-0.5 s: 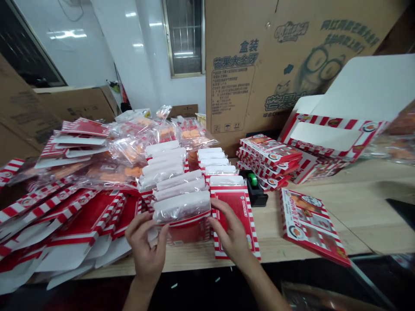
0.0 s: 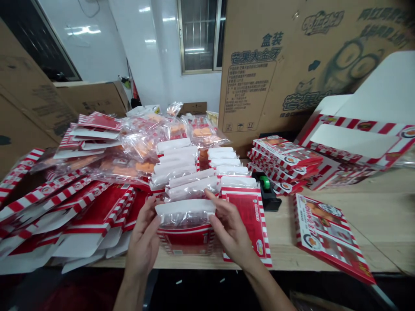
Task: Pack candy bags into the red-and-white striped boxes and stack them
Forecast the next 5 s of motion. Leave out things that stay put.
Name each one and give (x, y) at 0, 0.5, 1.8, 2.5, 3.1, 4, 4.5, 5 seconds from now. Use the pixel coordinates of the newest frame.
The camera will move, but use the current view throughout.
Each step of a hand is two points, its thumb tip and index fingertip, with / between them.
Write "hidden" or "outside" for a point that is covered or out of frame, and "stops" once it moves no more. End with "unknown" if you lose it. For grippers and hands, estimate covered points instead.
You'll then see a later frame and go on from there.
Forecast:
red-and-white striped candy box: (187, 228) (187, 232) (187, 228) (190, 222) (199, 224) (291, 226) (338, 226) (336, 233)
red-and-white striped candy box: (193, 190) (193, 190) (193, 190) (193, 190) (193, 190) (202, 210) (202, 221) (192, 231)
left hand: (157, 216)/(154, 202) (167, 225)/(169, 222) (170, 228)/(168, 230) (174, 225)/(171, 228) (187, 229)/(192, 227) (194, 212)/(191, 206) (187, 225)/(193, 225) (152, 218)/(154, 211)
right hand: (212, 217)/(206, 205) (193, 223)/(194, 217) (267, 197)/(261, 194) unknown

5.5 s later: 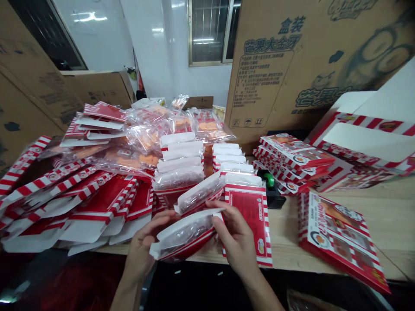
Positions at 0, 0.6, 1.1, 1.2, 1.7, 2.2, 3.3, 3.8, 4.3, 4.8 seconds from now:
red-and-white striped candy box: (188, 238) (191, 234) (190, 232) (190, 232) (196, 236) (191, 224) (200, 227) (277, 229) (347, 230) (347, 230)
red-and-white striped candy box: (200, 195) (200, 195) (200, 195) (200, 195) (200, 195) (200, 195) (200, 195) (205, 198) (192, 206) (186, 216)
left hand: (162, 233)/(167, 218) (167, 230)/(176, 237) (169, 233)/(169, 235) (173, 237)/(171, 237) (176, 237)/(177, 239) (173, 223)/(174, 223) (190, 239)/(205, 218) (207, 223)/(214, 203) (198, 207)/(197, 208) (161, 219)/(159, 209)
right hand: (215, 216)/(214, 201) (203, 230)/(205, 220) (208, 244)/(204, 234) (208, 245)/(200, 237) (285, 188)/(281, 193) (278, 197)/(277, 205) (208, 228)/(213, 203) unknown

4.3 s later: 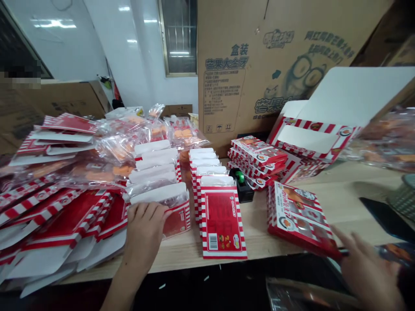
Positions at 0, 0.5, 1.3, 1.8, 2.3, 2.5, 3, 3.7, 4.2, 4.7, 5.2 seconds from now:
red-and-white striped candy box: (163, 212) (155, 223) (156, 225) (156, 225) (155, 223) (153, 224) (155, 222) (162, 218) (166, 220) (169, 218) (168, 224)
left hand: (169, 212)/(169, 213) (130, 230)/(128, 220) (132, 221)/(135, 206) (144, 219)/(146, 219) (144, 225)/(145, 227) (144, 226)/(145, 220) (144, 225)/(146, 226) (151, 219)/(149, 221) (151, 220)/(147, 220) (152, 219)/(148, 219) (159, 230)/(159, 231)

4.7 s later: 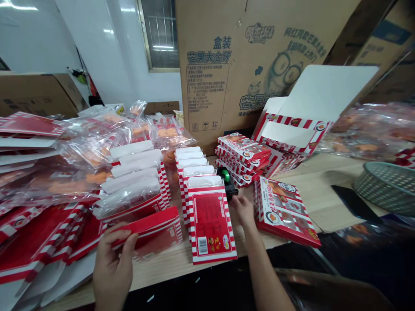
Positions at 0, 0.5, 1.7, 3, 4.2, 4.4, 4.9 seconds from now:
red-and-white striped candy box: (149, 233) (133, 251) (293, 207) (295, 211) stops
red-and-white striped candy box: (211, 222) (211, 222) (211, 222) (210, 229) (206, 241) (206, 243) (207, 239)
left hand: (132, 234)/(127, 235) (139, 249)/(138, 250) (165, 231)/(170, 222) (185, 233)/(190, 230) (186, 241)/(190, 242) (185, 257)/(190, 250) (190, 244)/(190, 245)
right hand: (234, 191)/(232, 198) (199, 221)/(219, 192) (309, 232)/(308, 223) (231, 227)/(231, 219) (220, 241)/(220, 239) (224, 259)/(220, 248) (224, 254)/(215, 241)

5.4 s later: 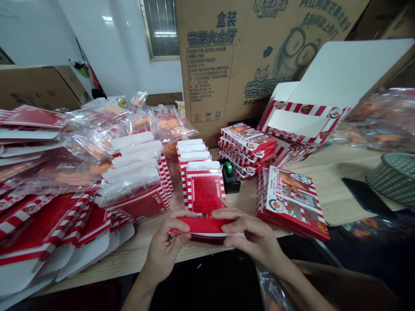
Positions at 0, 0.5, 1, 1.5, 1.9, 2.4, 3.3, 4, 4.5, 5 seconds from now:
red-and-white striped candy box: (204, 229) (206, 232) (205, 227) (204, 229) (208, 222) (207, 224) hidden (304, 199) stops
red-and-white striped candy box: (205, 190) (205, 190) (205, 190) (205, 190) (205, 190) (205, 190) (208, 202) (212, 208) (203, 216) (199, 221)
left hand: (188, 231)/(187, 232) (187, 231)/(187, 235) (186, 227)/(186, 230) (188, 231)/(190, 231) (188, 237)/(207, 224) (190, 241)/(206, 240) (209, 191)/(206, 173) (212, 203)/(214, 205) (181, 222)/(185, 213) (173, 214)/(188, 200)
right hand: (225, 242)/(222, 234) (243, 184)/(236, 181) unknown

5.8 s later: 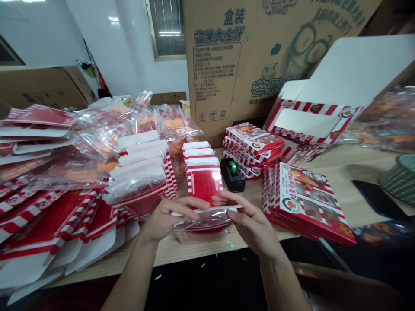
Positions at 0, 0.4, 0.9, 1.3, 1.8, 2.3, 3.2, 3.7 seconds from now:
red-and-white striped candy box: (204, 221) (204, 222) (203, 220) (202, 217) (204, 219) (205, 220) (209, 220) (211, 215)
left hand: (193, 214)/(199, 216) (183, 213)/(195, 202) (181, 215)/(194, 211) (186, 224)/(193, 215) (188, 224)/(196, 217) (183, 219)/(191, 216) (191, 221)/(197, 215) (194, 225)/(208, 214)
right hand: (229, 210)/(221, 197) (219, 220)/(217, 214) (215, 218)/(215, 213) (215, 224)/(213, 217) (220, 229)/(213, 217) (238, 194)/(229, 188) (242, 197)/(238, 199) (216, 212)/(238, 192)

